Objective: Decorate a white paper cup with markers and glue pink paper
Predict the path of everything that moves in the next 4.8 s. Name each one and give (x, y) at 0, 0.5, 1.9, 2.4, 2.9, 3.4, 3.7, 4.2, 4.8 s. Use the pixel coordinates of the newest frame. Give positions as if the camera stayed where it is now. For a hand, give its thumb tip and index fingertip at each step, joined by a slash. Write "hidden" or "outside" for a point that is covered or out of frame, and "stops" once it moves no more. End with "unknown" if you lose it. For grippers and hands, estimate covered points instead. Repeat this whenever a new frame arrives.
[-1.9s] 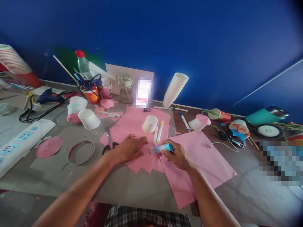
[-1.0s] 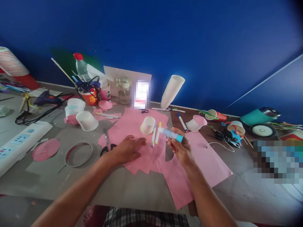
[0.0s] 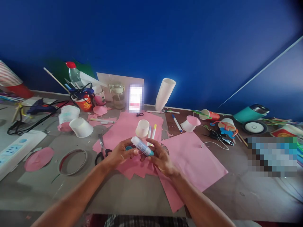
left hand: (140, 150)/(142, 147) (139, 147)/(136, 147) (139, 149)/(137, 147) (142, 151)/(138, 148) stops
right hand: (149, 158)/(146, 140) (144, 154)/(146, 151) (147, 154)/(147, 154) (146, 155)/(148, 153) (148, 155)/(149, 152) (147, 156)/(148, 151) (148, 156)/(146, 152) (149, 155)/(147, 152) (147, 156)/(148, 152)

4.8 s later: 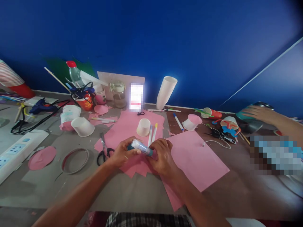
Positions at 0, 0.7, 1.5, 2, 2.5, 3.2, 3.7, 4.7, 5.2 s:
blue glue stick: (143, 148) (142, 148) (155, 142) (154, 143) (153, 145) (151, 149) (173, 129) (171, 133) (171, 133)
blue glue stick cap: (130, 148) (130, 147) (135, 149) (138, 148) (137, 144) (137, 147) (166, 122) (163, 127) (163, 127)
pink paper circle cone: (139, 158) (139, 158) (139, 158) (139, 158) (139, 158) (139, 158) (139, 158) (146, 147) (155, 147)
left hand: (142, 151)/(140, 147) (142, 151)/(140, 146) (140, 154)/(142, 139) (142, 154)/(139, 140) (141, 146)/(138, 141) (138, 148)/(140, 144) (135, 142)/(135, 139) (136, 145)/(138, 137) (142, 146)/(141, 145)
right hand: (148, 155)/(149, 151) (148, 155)/(147, 151) (160, 144)/(156, 141) (159, 144)/(156, 142) (158, 146)/(155, 144) (157, 148)/(152, 147) (179, 132)/(175, 131) (154, 144)/(150, 143) (156, 142)/(156, 149)

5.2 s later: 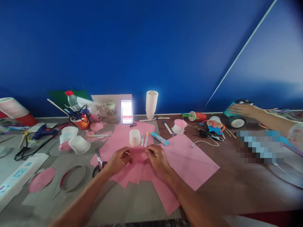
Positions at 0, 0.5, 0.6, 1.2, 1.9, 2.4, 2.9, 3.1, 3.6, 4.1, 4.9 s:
pink paper circle cone: (138, 153) (143, 148) (143, 148) (143, 149) (142, 150) (140, 150) (140, 149) (140, 148) (139, 148) (140, 149) (141, 150)
left hand: (134, 155)/(134, 154) (141, 149)/(140, 150) (141, 150)/(140, 149) (140, 151)/(140, 152) (142, 154)/(142, 156) (142, 153)/(138, 158) (142, 153)/(140, 156) (142, 152)/(138, 159) (142, 152)/(138, 159) (144, 152)/(139, 161) (143, 152)/(140, 158)
right hand: (146, 150)/(147, 157) (151, 146)/(147, 147) (151, 146)/(147, 147) (151, 146)/(148, 147) (150, 147)/(147, 148) (147, 147)/(146, 146) (145, 152)/(146, 143) (144, 152)/(146, 143) (144, 149)/(145, 145) (144, 153)/(145, 145) (144, 153)/(144, 146)

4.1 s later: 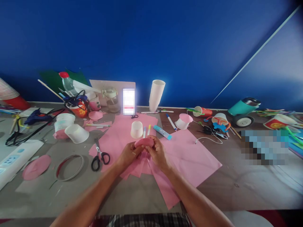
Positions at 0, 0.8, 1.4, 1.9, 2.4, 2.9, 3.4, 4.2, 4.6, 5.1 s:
pink paper circle cone: (144, 143) (145, 143) (146, 147) (143, 148) (143, 146) (142, 146) (141, 151) (144, 146) (144, 148) (144, 150)
left hand: (146, 146)/(140, 154) (146, 146)/(142, 151) (146, 150)/(147, 148) (139, 143)/(141, 146) (141, 145)/(140, 145) (137, 146)/(139, 145) (136, 148)/(143, 146) unknown
right hand: (146, 146)/(147, 138) (146, 146)/(147, 139) (148, 149)/(146, 150) (145, 149)/(147, 151) unknown

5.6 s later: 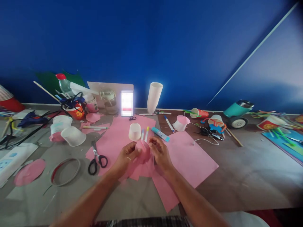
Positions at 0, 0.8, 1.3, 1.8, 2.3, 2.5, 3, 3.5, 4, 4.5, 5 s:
blue glue stick: (161, 135) (161, 135) (161, 135) (161, 135) (161, 134) (164, 133) (159, 135) (159, 139) (159, 140) (159, 141) (147, 145)
blue glue stick cap: (154, 129) (154, 129) (154, 129) (154, 129) (154, 129) (157, 128) (150, 135) (150, 142) (148, 145) (148, 146) (136, 150)
pink paper circle cone: (143, 151) (142, 149) (144, 150) (139, 146) (127, 147) (127, 147) (129, 151) (128, 151) (128, 157) (130, 170) (130, 170)
left hand: (143, 148)/(140, 152) (145, 157)/(138, 136) (145, 153)/(144, 142) (139, 144)/(143, 141) (122, 136)/(139, 137) (120, 136)/(136, 134) (122, 136)/(136, 135) (128, 142)/(138, 138) (137, 150)/(142, 142) (130, 140)/(131, 138) (143, 159)/(144, 145)
right hand: (149, 143)/(149, 141) (149, 145)/(149, 138) (147, 146)/(148, 139) (152, 143)/(149, 137) (165, 139)/(165, 133) (165, 136)/(165, 132) (167, 131)/(164, 135) (169, 133)/(164, 136) (166, 133)/(162, 136) (166, 134)/(161, 138) (154, 141)/(149, 141)

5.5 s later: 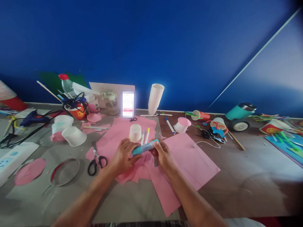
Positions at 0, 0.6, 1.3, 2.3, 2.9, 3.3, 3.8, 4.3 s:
blue glue stick: (148, 146) (148, 146) (170, 132) (165, 134) stops
blue glue stick cap: (137, 151) (136, 150) (161, 128) stops
pink paper circle cone: (131, 173) (131, 173) (131, 173) (139, 163) (140, 149) (129, 138) (135, 144) (134, 152)
white marker with yellow cap: (147, 135) (147, 135) (147, 135) (147, 135) (147, 135) (148, 140) (150, 142) (142, 149)
left hand: (142, 155)/(141, 147) (141, 154)/(140, 147) (130, 160)/(135, 154) (143, 159)/(143, 158) (136, 146)/(134, 147) (126, 136)/(124, 130) (133, 142)/(132, 137) (130, 140)/(134, 144)
right hand: (156, 141)/(150, 145) (156, 141)/(150, 146) (177, 132)/(175, 139) (146, 151)/(143, 145) (150, 144)/(146, 140) (151, 149)/(144, 146) (153, 149)/(150, 140) (147, 152)/(144, 152)

